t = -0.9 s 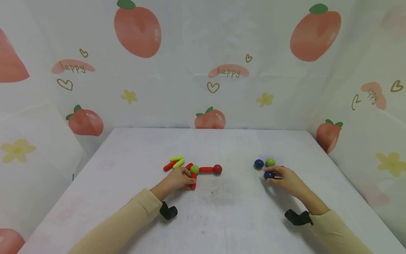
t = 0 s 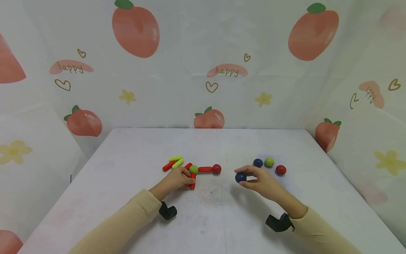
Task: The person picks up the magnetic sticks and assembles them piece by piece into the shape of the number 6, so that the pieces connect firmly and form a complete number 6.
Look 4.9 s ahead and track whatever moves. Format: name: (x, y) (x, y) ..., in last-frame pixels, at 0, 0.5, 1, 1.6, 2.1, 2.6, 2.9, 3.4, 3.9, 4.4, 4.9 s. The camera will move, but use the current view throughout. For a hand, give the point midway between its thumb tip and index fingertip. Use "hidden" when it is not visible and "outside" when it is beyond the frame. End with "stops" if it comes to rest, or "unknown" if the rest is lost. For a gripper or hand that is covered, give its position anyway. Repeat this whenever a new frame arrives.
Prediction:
blue magnetic ball: (240, 178) (225, 182) (207, 190) (195, 192) (193, 191) stops
left hand: (191, 181) (191, 181) (191, 181) (191, 180) (190, 180) (190, 180) (190, 180) (190, 180) (183, 166) (186, 164) (187, 168)
right hand: (236, 180) (222, 184) (203, 191) (193, 194) stops

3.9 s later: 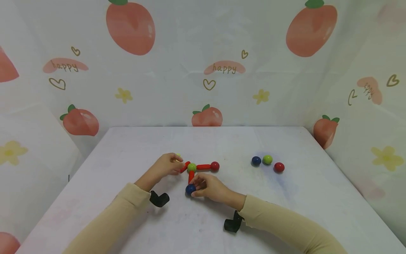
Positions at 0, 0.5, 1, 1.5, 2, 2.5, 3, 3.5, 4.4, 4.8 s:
red magnetic stick: (185, 167) (185, 167) (186, 165) (184, 162) (182, 162) (182, 175) (179, 196) (182, 205) (189, 205) (189, 205)
left hand: (181, 164) (184, 162) (185, 167) (184, 164) (182, 159) (182, 172) (180, 193) (182, 202) (187, 201) (187, 201)

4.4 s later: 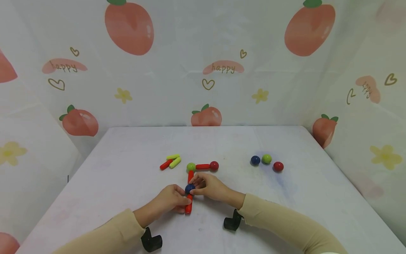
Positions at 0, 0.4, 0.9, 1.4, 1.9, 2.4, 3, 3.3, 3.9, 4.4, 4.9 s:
red magnetic ball: (278, 167) (278, 167) (278, 167) (278, 167) (278, 167) (278, 167) (278, 167) (278, 167) (278, 167) (279, 165) (274, 159)
right hand: (188, 190) (188, 190) (188, 190) (191, 189) (220, 166) (262, 148) (276, 156) (274, 162) (275, 168) (275, 167) (271, 159)

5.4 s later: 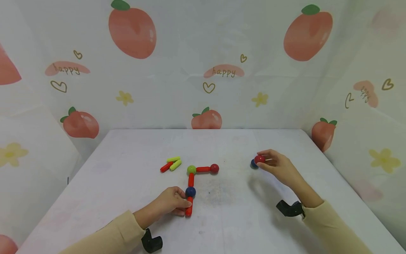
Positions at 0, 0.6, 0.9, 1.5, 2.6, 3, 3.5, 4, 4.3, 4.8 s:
red magnetic ball: (259, 160) (234, 175) (222, 187) (203, 209) (194, 220) (191, 222) (188, 221) stops
right hand: (257, 160) (230, 178) (216, 189) (198, 213) (188, 224) (186, 226) stops

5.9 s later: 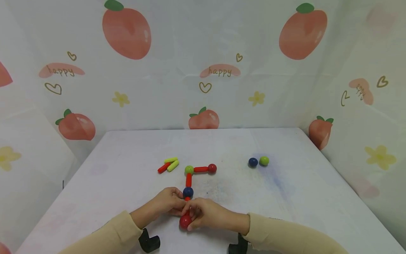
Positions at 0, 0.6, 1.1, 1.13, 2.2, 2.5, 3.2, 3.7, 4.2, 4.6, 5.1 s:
yellow magnetic stick: (173, 165) (173, 165) (173, 165) (173, 165) (173, 165) (173, 165) (174, 169) (178, 163) (190, 156) (198, 168) (204, 186)
right hand: (183, 224) (191, 197) (187, 177) (187, 176) (172, 163) (172, 164) (173, 170) (177, 164) (189, 159) (197, 171) (202, 188)

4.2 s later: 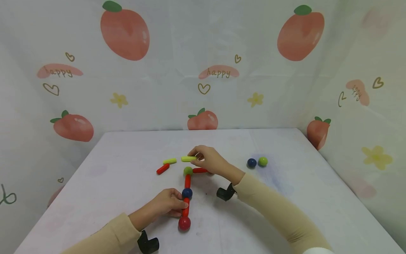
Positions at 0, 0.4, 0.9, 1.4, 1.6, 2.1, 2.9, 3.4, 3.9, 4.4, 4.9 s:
yellow magnetic stick: (188, 159) (196, 170) (202, 188) (203, 191) (201, 191) stops
red magnetic stick: (163, 169) (163, 169) (163, 169) (163, 169) (163, 169) (163, 169) (163, 169) (163, 169) (163, 169) (163, 169) (184, 187)
left hand: (183, 205) (183, 205) (183, 204) (183, 204) (183, 204) (183, 204) (174, 191) (152, 154) (159, 168) (159, 172) (180, 190)
right hand: (187, 162) (195, 173) (201, 191) (200, 193) (198, 194) stops

